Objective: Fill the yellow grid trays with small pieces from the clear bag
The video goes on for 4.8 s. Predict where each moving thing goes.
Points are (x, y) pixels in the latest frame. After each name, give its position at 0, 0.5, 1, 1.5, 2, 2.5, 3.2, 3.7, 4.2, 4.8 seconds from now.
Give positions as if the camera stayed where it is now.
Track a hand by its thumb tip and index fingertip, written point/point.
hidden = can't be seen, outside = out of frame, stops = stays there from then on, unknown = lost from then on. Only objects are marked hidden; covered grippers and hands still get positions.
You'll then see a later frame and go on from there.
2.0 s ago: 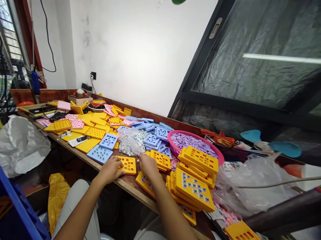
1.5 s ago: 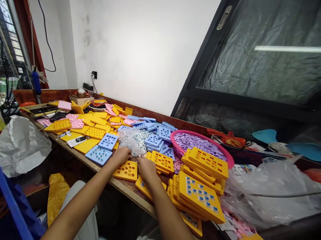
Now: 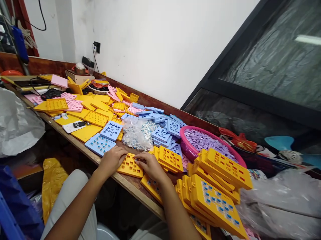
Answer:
left hand: (125, 155)/(128, 155) (125, 154)/(127, 155) (125, 154)/(127, 156) (124, 154)/(126, 156) (123, 154)/(126, 156) (124, 155)/(126, 156) (131, 163)/(128, 158) (132, 154)/(129, 153) (135, 133)/(133, 134) unknown
right hand: (138, 162)/(133, 157) (133, 157)/(132, 157) (134, 156)/(132, 157) (133, 157)/(134, 158) (133, 158)/(134, 152) (132, 158)/(133, 152) (130, 150)/(129, 149) (156, 141)/(154, 137) (152, 149)/(147, 145) (147, 151)/(143, 151)

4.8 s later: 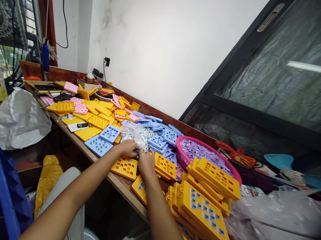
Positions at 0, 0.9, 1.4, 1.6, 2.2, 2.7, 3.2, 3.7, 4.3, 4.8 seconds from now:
right hand: (142, 155)/(138, 155) (137, 155)/(135, 153) (128, 160)/(126, 155) (132, 159)/(129, 157) (125, 158)/(125, 157) (125, 158)/(125, 158) (126, 158)/(124, 158) (124, 158)/(125, 160) (121, 166)/(120, 166) (134, 157)/(128, 152)

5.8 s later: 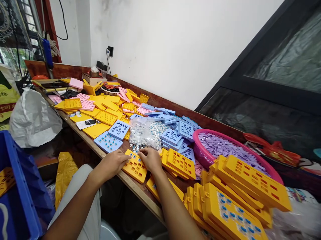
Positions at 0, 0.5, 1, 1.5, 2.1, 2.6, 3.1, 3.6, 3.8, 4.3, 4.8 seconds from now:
left hand: (127, 160)/(132, 161) (129, 162)/(133, 162) (129, 161)/(131, 164) (128, 158)/(132, 161) (131, 163)/(131, 163) (132, 168)/(133, 165) (132, 162)/(132, 161) (132, 148)/(135, 148) (131, 146)/(133, 147) (131, 148)/(132, 146) (132, 163)/(131, 163)
right hand: (140, 152)/(138, 152) (142, 152)/(139, 152) (144, 151)/(142, 153) (140, 163)/(138, 164) (142, 161)/(143, 165) (141, 162)/(142, 165) (142, 164)/(142, 167) (135, 173)/(136, 173) (143, 165)/(145, 168) (149, 156)/(146, 155) (149, 161)/(149, 160)

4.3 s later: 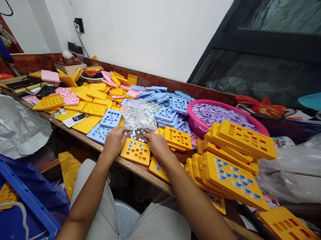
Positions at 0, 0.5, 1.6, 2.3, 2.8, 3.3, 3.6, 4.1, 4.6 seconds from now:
left hand: (126, 136)/(127, 134) (130, 150)/(129, 150) (129, 151)/(131, 150) (128, 161)/(132, 161) (131, 135)/(129, 136) (133, 138)/(131, 135) (132, 137)/(132, 135) (132, 144)/(135, 142) (134, 152)/(137, 153)
right hand: (146, 139)/(143, 138) (146, 144)/(146, 143) (143, 150)/(146, 153) (141, 145)/(146, 148) (142, 139)/(141, 140) (145, 138)/(144, 138) (145, 138)/(141, 138) (144, 137)/(142, 133) (143, 137)/(143, 134)

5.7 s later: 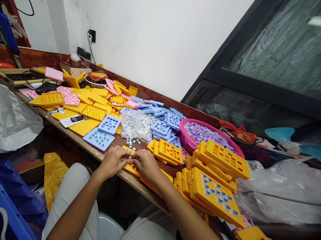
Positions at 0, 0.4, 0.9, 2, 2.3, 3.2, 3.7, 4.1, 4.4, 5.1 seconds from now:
left hand: (130, 160)/(133, 156) (128, 159)/(131, 158) (129, 162)/(130, 161) (129, 155)/(130, 157) (128, 143)/(130, 144) (131, 164)/(133, 165) (128, 166)/(133, 164) (127, 166)/(131, 167) (126, 165)/(128, 165) (128, 164)/(129, 163)
right hand: (132, 161)/(132, 161) (130, 161)/(129, 161) (131, 167)/(128, 165) (146, 149)/(141, 149) (145, 152)/(142, 151) (138, 159)/(137, 160) (134, 167)/(134, 164) (131, 165)/(133, 163) stops

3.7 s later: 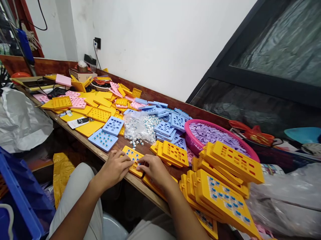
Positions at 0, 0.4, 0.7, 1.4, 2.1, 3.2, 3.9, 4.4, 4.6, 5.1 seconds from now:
left hand: (130, 166)/(135, 164) (130, 165)/(133, 167) (128, 165)/(131, 165) (130, 164)/(131, 163) (135, 161)/(135, 162) (133, 169)/(136, 163) (132, 142)/(132, 141) (131, 145)/(134, 143) (136, 162)/(139, 161) (138, 167)/(140, 165)
right hand: (137, 167)/(137, 164) (133, 165)/(136, 163) (136, 165)/(135, 164) (134, 164)/(134, 163) (139, 161)/(135, 160) (134, 168)/(135, 166) (138, 146)/(133, 145) (143, 149)/(139, 146) (147, 161)/(142, 159) (140, 166)/(142, 166)

